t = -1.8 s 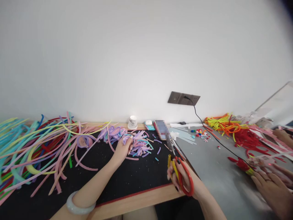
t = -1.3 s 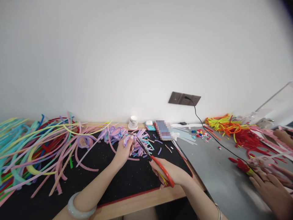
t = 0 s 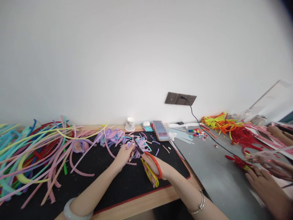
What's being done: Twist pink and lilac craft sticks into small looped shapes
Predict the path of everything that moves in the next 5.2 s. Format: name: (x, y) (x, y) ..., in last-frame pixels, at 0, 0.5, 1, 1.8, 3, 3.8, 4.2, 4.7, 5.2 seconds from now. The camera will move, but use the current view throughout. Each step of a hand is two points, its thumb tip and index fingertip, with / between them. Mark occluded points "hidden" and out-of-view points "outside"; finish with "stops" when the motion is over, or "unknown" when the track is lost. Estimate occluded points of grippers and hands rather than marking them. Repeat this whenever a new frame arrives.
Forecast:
scissors with red and yellow handles: (146, 159) (144, 155) (144, 156) (145, 157) (159, 157) stops
small pink and lilac pipe cleaner loop: (130, 145) (128, 140) (129, 138) (131, 140) (133, 156) (130, 154) (130, 147) stops
left hand: (136, 143)/(133, 151) (132, 141)/(130, 147) (132, 139)/(129, 145) (134, 141)/(132, 147) (137, 163)/(136, 173) (130, 146)/(131, 145) (127, 143)/(127, 144) (124, 143)/(125, 147) (127, 144)/(126, 149)
right hand: (141, 153)/(144, 170) (141, 145)/(143, 161) (141, 145)/(144, 160) (142, 145)/(143, 161) (138, 151)/(138, 153) (134, 150)/(133, 149) (137, 146)/(131, 147) (135, 145)/(132, 146) (135, 145)/(133, 146)

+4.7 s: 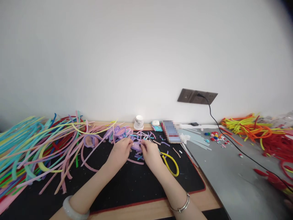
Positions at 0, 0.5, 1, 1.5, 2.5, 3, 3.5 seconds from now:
small pink and lilac pipe cleaner loop: (136, 147) (137, 148) (138, 148) (139, 148) (132, 144) (118, 124) (118, 130)
left hand: (131, 143)/(132, 147) (135, 145)/(133, 150) (136, 145)/(135, 152) (135, 144)/(135, 150) (135, 142)/(132, 152) (129, 141)/(126, 159) (75, 138)/(75, 141)
right hand: (142, 145)/(139, 147) (143, 145)/(141, 146) (142, 144)/(143, 148) (144, 142)/(145, 148) (136, 139)/(134, 141) (127, 120)/(124, 125) (131, 131)/(130, 131)

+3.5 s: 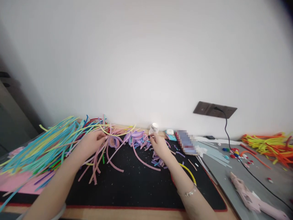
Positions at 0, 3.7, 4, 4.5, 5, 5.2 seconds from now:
left hand: (107, 138)/(106, 141) (96, 128)/(97, 127) (98, 133)/(90, 138) (91, 126)/(80, 129) unknown
right hand: (150, 137)/(149, 137) (164, 149)/(162, 154) stops

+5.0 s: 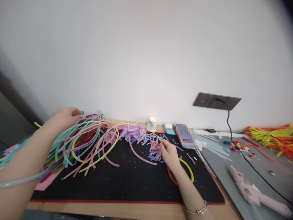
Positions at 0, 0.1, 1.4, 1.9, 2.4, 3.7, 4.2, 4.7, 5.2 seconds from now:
bunch of long pink and lilac pipe cleaners: hidden hidden hidden hidden (98, 121) (96, 118) (87, 96) (109, 107) (135, 120)

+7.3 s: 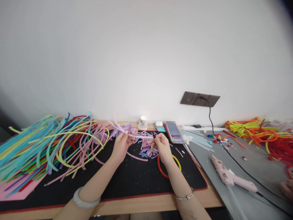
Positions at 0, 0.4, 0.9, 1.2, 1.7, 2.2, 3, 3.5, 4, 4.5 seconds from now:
bunch of long pink and lilac pipe cleaners: (129, 134) (129, 134) (129, 134) (131, 135) (143, 144) (142, 141) (141, 140) (142, 144) (143, 146) (139, 145)
left hand: (129, 132)/(130, 134) (128, 131)/(129, 132) (128, 131)/(128, 133) (129, 131)/(129, 134) (142, 139)/(142, 141) (132, 132)/(132, 136) (131, 132)/(132, 135) (141, 138)/(141, 143) (141, 140)/(140, 150) (141, 140)/(137, 152)
right hand: (154, 136)/(157, 139) (155, 136)/(157, 139) (155, 136)/(158, 138) (156, 136)/(158, 137) (148, 141)/(149, 148) (152, 137)/(154, 145) (153, 137)/(155, 145) (149, 139)/(150, 148) (147, 140)/(149, 149) (141, 150)/(140, 148)

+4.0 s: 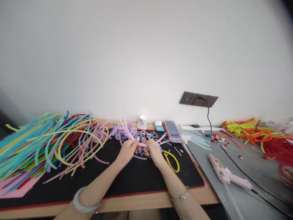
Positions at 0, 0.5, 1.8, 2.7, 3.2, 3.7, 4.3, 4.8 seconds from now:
bunch of long pink and lilac pipe cleaners: (142, 144) (138, 144) (147, 150) (150, 147) (152, 145) stops
left hand: (140, 139)/(140, 149) (140, 139)/(136, 151) (150, 163)/(140, 169) (149, 156)/(146, 153) (148, 154)/(149, 153) (148, 155)/(146, 160) (149, 152)/(146, 161) (146, 151)/(145, 160)
right hand: (147, 139)/(148, 148) (141, 149)/(140, 146) (149, 139)/(148, 141) (153, 135)/(153, 138) (156, 133)/(156, 137) stops

